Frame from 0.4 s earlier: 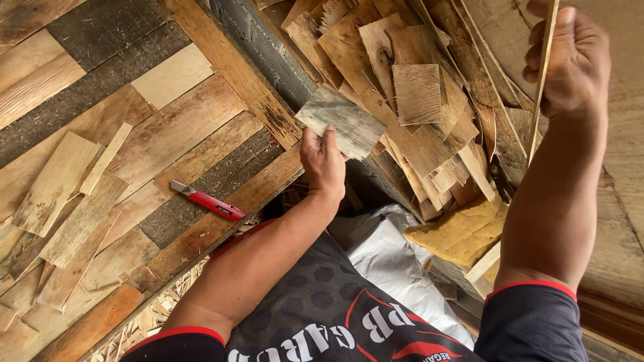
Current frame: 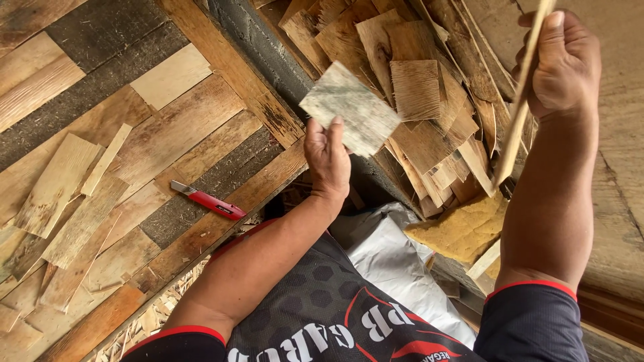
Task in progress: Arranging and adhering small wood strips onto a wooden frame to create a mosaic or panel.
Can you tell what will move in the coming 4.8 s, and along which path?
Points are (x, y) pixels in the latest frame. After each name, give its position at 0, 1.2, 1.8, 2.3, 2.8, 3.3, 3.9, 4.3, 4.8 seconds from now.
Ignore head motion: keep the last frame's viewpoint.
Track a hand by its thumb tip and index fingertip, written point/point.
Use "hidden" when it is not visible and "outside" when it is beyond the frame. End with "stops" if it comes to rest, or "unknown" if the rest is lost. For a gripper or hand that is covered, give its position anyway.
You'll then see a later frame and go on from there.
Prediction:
grey-green square veneer piece: (350, 109) (396, 113) (377, 106) (374, 99) (370, 99) (444, 84) stops
long pale wood strip: (523, 96) (479, 120) stops
wide olive-tan wood strip: hidden hidden (519, 31) (492, 66) (510, 33) (456, 56) (476, 46) stops
left hand: (338, 116)/(336, 135) (397, 111)/(393, 122) (371, 109)/(370, 120) (371, 109)/(371, 122) (354, 115)/(357, 120) (404, 104)/(396, 86) (303, 190)/(299, 189) (246, 262)/(246, 262) (221, 279)/(223, 277)
right hand: (553, 17)/(526, 29) (490, 59)/(488, 63) (552, 49)/(540, 55) (452, 123)/(451, 118) (506, 111)/(496, 105) (479, 96)/(492, 89) (420, 85)/(441, 50) (381, 109)/(411, 53) (390, 102)/(404, 76)

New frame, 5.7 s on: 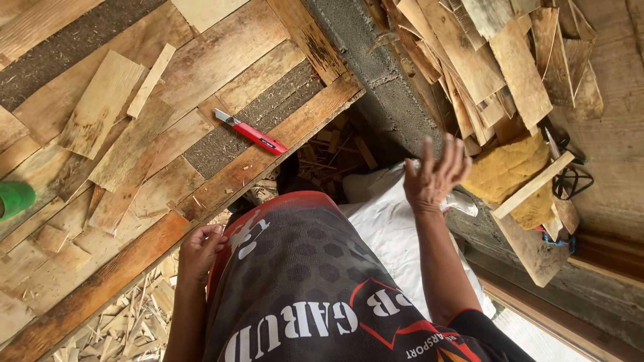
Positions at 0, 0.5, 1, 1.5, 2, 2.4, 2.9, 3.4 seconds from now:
yellow foam cloth: (513, 178) (543, 170) (535, 166) (514, 164) (514, 164) hidden hidden hidden
red utility knife: (253, 133) (253, 133) (253, 133) (253, 133) (253, 133) (252, 107) (249, 112) (232, 116)
left hand: (219, 228)/(221, 228) (223, 229)/(223, 229) (219, 231)/(221, 231) (218, 228)/(221, 226) (170, 238)/(175, 238) (161, 263)/(173, 263) (202, 272)/(209, 274) (163, 292)/(172, 289)
right hand: (405, 158)/(429, 135) (504, 156)/(520, 138) (464, 158)/(515, 136) (434, 148)/(475, 127) (283, 145)/(272, 117) (258, 141)/(244, 112) (251, 129)/(244, 115) (230, 131)/(221, 122)

